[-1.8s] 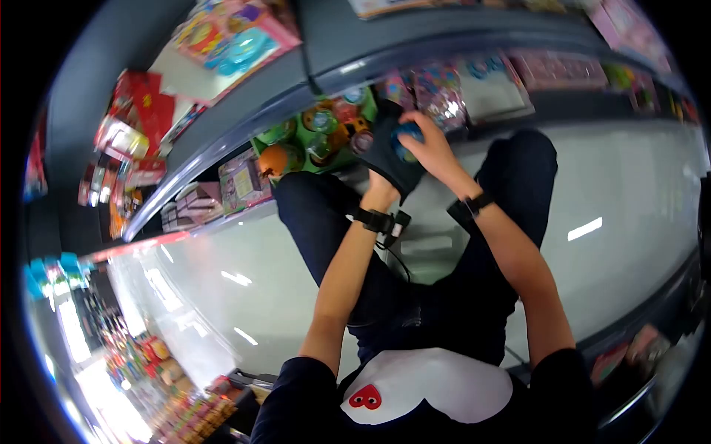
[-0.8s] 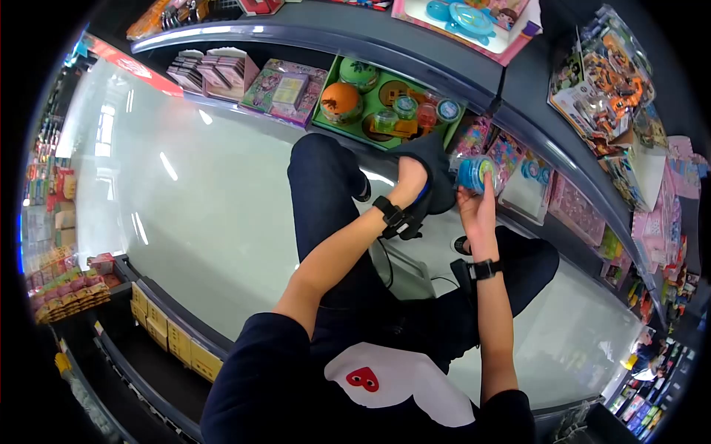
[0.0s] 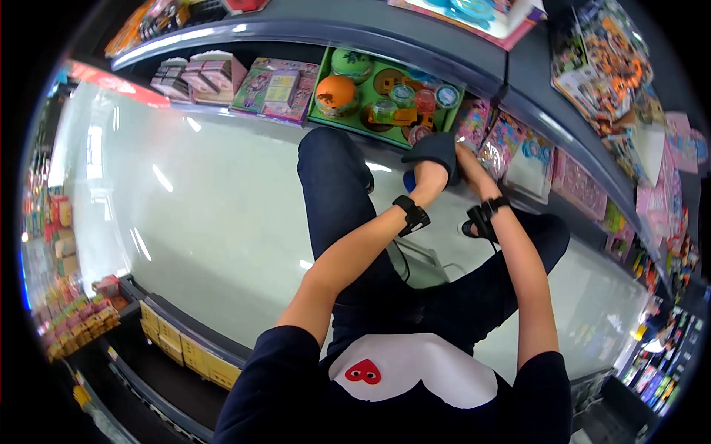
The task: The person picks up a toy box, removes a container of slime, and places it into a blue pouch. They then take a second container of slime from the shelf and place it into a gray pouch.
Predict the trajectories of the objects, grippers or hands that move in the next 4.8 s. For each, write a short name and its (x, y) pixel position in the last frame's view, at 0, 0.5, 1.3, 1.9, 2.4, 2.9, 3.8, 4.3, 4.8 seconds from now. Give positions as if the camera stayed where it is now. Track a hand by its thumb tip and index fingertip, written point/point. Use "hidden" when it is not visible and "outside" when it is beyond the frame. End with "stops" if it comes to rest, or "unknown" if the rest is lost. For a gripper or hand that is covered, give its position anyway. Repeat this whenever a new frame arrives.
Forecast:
dark gray and blue cloth: (433, 153) (509, 215) (582, 209) (567, 196) (518, 225) (541, 238) (550, 221) (524, 192) (532, 192)
round blue slime container: (532, 148) (532, 148) (532, 160) (531, 173) (484, 187) (521, 214) (524, 221) (516, 199) (524, 201)
left hand: (452, 155)/(448, 152) (508, 232)/(519, 223) (536, 163)/(540, 144) (535, 184)/(537, 161) (491, 205)/(485, 165) (529, 237)/(532, 196) (532, 240)/(546, 189) (531, 222)/(532, 187) (531, 220)/(528, 186)
right hand: (452, 138)/(443, 139) (537, 205)/(523, 203) (582, 219)/(573, 214) (572, 208)/(564, 204) (557, 202)/(556, 205) (598, 201)/(592, 205) (558, 214)/(553, 192) (532, 198)/(537, 178) (515, 223)/(539, 194)

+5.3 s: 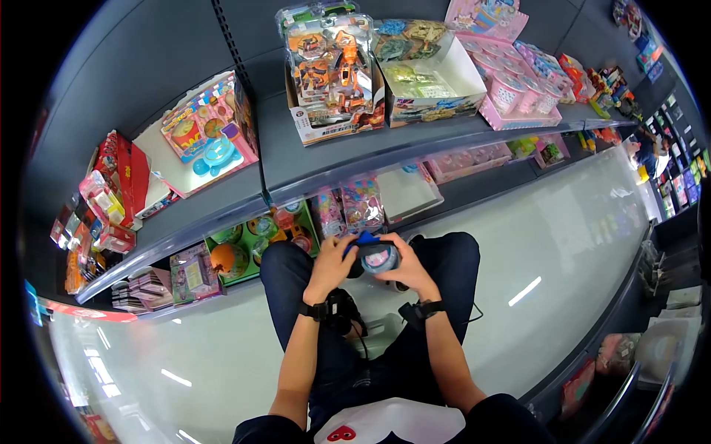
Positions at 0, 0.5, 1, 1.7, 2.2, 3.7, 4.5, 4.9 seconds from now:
dark gray and blue cloth: (362, 251) (370, 251) (369, 250) (358, 252) (356, 261) (317, 273) (320, 263) (367, 260)
round blue slime container: (379, 258) (390, 261) (395, 243) (372, 245) (363, 249) (311, 249) hidden hidden
left hand: (355, 249)/(354, 239) (368, 258)/(365, 239) (362, 248)/(359, 248) (362, 248)/(349, 227) (347, 243)/(351, 236) (293, 245)/(312, 241) (302, 253)/(314, 252) (360, 226)/(371, 232)
right hand: (376, 276)/(379, 241) (391, 278)/(392, 244) (386, 257)/(398, 226) (369, 257)/(376, 227) (356, 263)/(366, 235) (315, 261)/(321, 249) (305, 234)/(305, 231) (372, 231)/(366, 235)

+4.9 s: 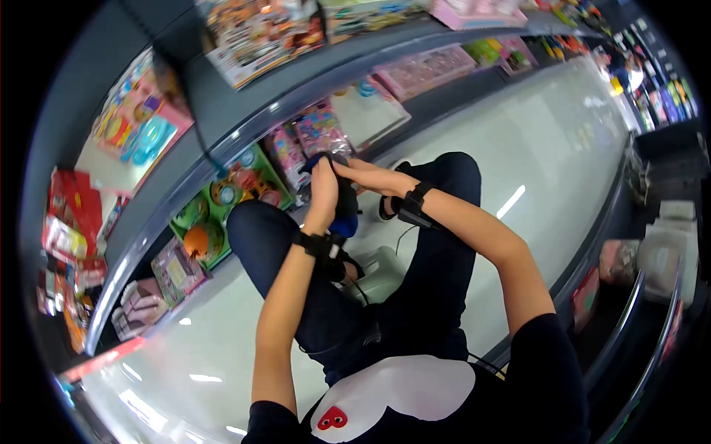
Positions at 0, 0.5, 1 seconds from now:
dark gray and blue cloth: (340, 194) (397, 118) (413, 96)
left hand: (323, 158)/(337, 163) (365, 109)/(359, 100) (370, 98)/(360, 82)
right hand: (337, 160)/(333, 167) (411, 113)/(395, 122) (419, 100)/(408, 109)

